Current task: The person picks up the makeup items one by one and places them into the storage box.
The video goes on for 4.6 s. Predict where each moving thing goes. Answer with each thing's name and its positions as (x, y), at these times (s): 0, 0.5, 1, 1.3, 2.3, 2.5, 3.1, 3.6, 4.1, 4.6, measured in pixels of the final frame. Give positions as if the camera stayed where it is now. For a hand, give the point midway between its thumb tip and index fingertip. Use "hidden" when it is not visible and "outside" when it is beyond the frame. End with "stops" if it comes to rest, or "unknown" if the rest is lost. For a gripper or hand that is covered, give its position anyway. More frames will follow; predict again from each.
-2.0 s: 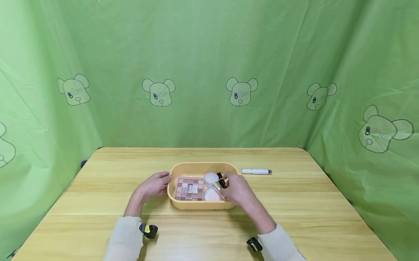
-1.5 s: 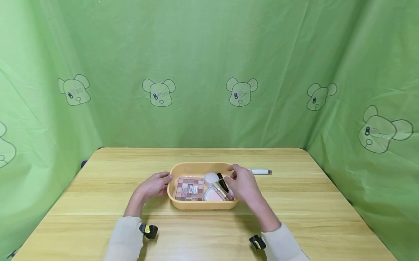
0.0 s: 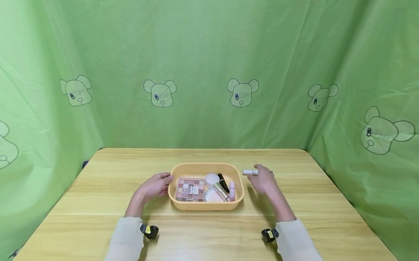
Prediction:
white cosmetic tube: (256, 173) (256, 172) (257, 172) (257, 172) (259, 179) (259, 183) (260, 187) stops
right hand: (262, 169) (262, 170) (265, 172) (266, 173) (268, 181) (268, 183) (270, 187) stops

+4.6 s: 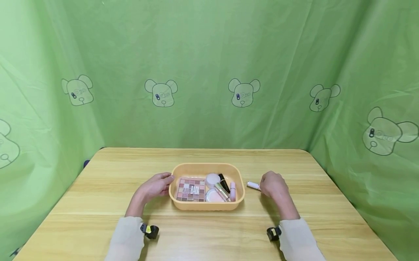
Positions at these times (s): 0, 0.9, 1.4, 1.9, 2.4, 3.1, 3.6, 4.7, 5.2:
white cosmetic tube: (261, 188) (260, 183) (258, 180) (255, 178) (251, 174) (246, 172) (237, 175) (222, 182) (217, 185)
right hand: (273, 187) (270, 184) (269, 182) (264, 179) (259, 174) (253, 172) (245, 175) (230, 183) (226, 185)

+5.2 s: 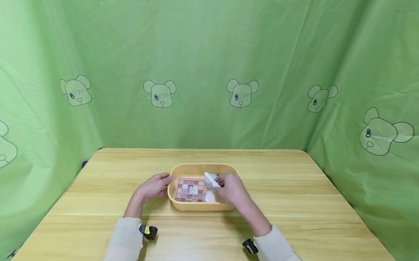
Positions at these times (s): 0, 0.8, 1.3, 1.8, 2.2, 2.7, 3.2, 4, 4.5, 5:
white cosmetic tube: (216, 185) (211, 188) (209, 189) stops
right hand: (224, 185) (220, 189) (218, 191) (218, 192) (219, 192) (219, 191) (223, 182) (244, 165) (246, 170) (247, 174)

